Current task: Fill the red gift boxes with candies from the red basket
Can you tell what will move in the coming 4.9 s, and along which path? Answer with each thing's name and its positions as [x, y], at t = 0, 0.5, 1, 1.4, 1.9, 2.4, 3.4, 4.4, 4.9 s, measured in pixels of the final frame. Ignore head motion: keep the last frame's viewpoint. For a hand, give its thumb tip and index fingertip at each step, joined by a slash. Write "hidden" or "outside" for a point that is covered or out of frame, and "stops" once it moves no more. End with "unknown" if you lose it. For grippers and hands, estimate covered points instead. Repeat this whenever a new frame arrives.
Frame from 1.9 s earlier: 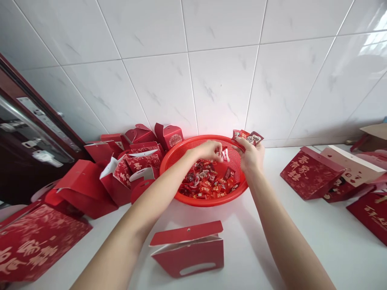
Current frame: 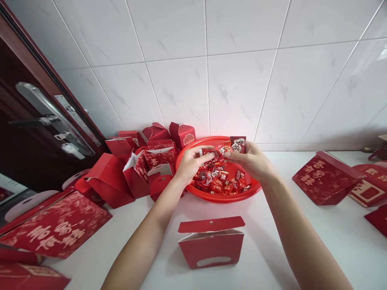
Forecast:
bunch of small red candy packets: [234, 147] [235, 147] [240, 145] [251, 136] [251, 138] [250, 139] [258, 137] [257, 138] [251, 142]
red and white candy packet: [207, 155] [208, 158] [209, 158] [205, 154] [210, 177] [216, 183] hidden hidden hidden
left hand: [218, 154]/[215, 149] [213, 151]/[212, 149] [217, 150]/[211, 157] [207, 151]/[206, 148] [210, 175]/[213, 171] [218, 194]/[207, 200] unknown
right hand: [223, 153]/[223, 148] [223, 156]/[224, 149] [224, 154]/[228, 150] [237, 140]/[240, 138] [238, 141]/[241, 141] [237, 143]/[241, 142] [246, 141]/[250, 140] [245, 143]/[247, 140] [238, 148]/[241, 145]

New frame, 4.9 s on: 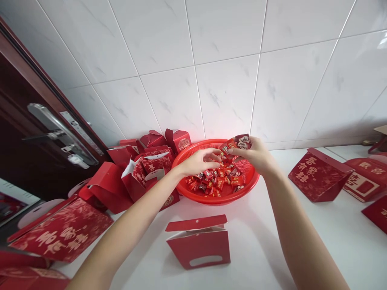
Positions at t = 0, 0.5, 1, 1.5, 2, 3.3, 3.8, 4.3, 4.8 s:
bunch of small red candy packets: [238, 143] [231, 148] [226, 152] [247, 141] [241, 144] hidden hidden hidden hidden
red cartoon snack pouch with candies: hidden hidden hidden hidden hidden [210, 173] [212, 163] [216, 157] [215, 158]
left hand: [220, 165]/[223, 154] [224, 154]/[223, 156] [221, 155]/[222, 154] [218, 155]/[221, 152] [221, 159]/[221, 157] [211, 168]/[206, 161] [205, 153]/[206, 156] unknown
right hand: [226, 150]/[229, 147] [219, 160]/[221, 154] [214, 163]/[217, 155] [234, 144]/[238, 144] [229, 149]/[233, 147] [222, 190]/[216, 178] [213, 168]/[216, 165] [217, 163]/[218, 157] [213, 164]/[213, 157]

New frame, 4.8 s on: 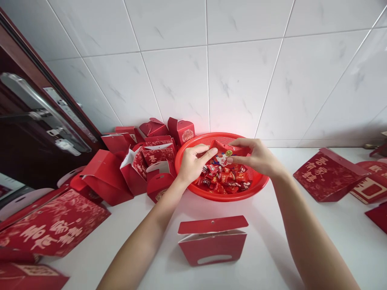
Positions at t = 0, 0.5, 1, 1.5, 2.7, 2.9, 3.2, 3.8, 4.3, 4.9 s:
red cartoon snack pouch with candies: [227, 152] [237, 140] [240, 140] [238, 141] [239, 139] [241, 139] [241, 138] [241, 138] [238, 140] [235, 144]
left hand: [219, 148]/[206, 163] [221, 167]/[227, 167] [221, 172]/[225, 172] [230, 146]/[229, 147] [220, 169]/[228, 169] [221, 171]/[228, 170] [221, 169]/[223, 168] [232, 138]/[227, 135] [235, 142]/[233, 140] [234, 138]/[231, 136]
right hand: [225, 158]/[225, 151] [238, 144]/[246, 144] [241, 146]/[246, 141] [241, 143]/[245, 141] [240, 140]/[244, 140] [240, 141]/[245, 140] [241, 140]/[246, 140] [240, 140]/[244, 139] [237, 142]/[241, 141] [240, 139]/[235, 139]

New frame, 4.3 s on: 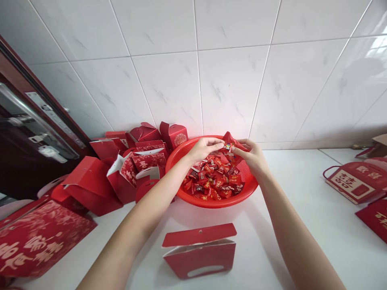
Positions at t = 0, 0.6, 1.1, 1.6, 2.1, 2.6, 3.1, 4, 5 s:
red gift box with window: [201, 252] [201, 252] [201, 252] [201, 252] [201, 252] [212, 256] [202, 281] outside outside
red cartoon snack pouch with candies: [230, 144] [227, 148] [228, 150] [229, 149] [228, 147] [227, 187] [185, 273] [195, 286] outside
left hand: [227, 146]/[226, 144] [226, 142]/[223, 140] [228, 148]/[225, 143] [211, 183]/[207, 188] outside/[189, 283] [200, 240]/[213, 222] [198, 258]/[214, 239] outside/[201, 283] outside
right hand: [229, 146]/[234, 145] [232, 143]/[228, 143] [225, 149]/[228, 148] [228, 147]/[231, 147] [231, 144]/[233, 144] [259, 213]/[249, 175] outside/[209, 285] outside outside

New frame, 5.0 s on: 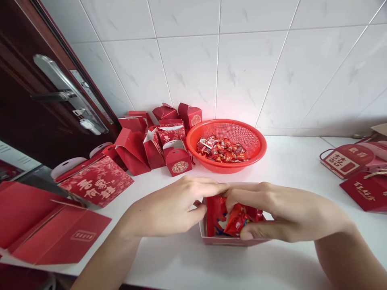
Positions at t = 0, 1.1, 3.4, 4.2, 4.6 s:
red gift box with window: [233, 224] [243, 236] [245, 231] [248, 250] [248, 251]
red cartoon snack pouch with candies: [230, 217] hidden hidden [257, 266] [252, 263]
left hand: [202, 203]/[245, 193] [217, 217]/[245, 205] [234, 260]/[222, 254] outside outside

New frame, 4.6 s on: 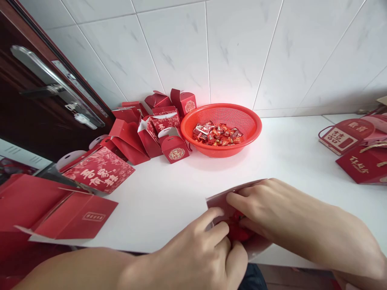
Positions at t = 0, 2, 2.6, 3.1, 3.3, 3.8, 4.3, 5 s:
red gift box with window: [239, 222] [232, 221] [229, 206] [234, 193] [234, 178] [234, 172] [232, 172] [230, 174]
red cartoon snack pouch with candies: [238, 229] hidden [228, 221] [231, 202] [232, 194] [231, 189] stops
left hand: [229, 255]/[227, 255] [216, 248]/[215, 250] [215, 227]/[211, 231] [214, 193]/[216, 198] [214, 172]/[219, 176] [216, 164]/[224, 161] [222, 161]/[221, 148] [219, 149]/[220, 142]

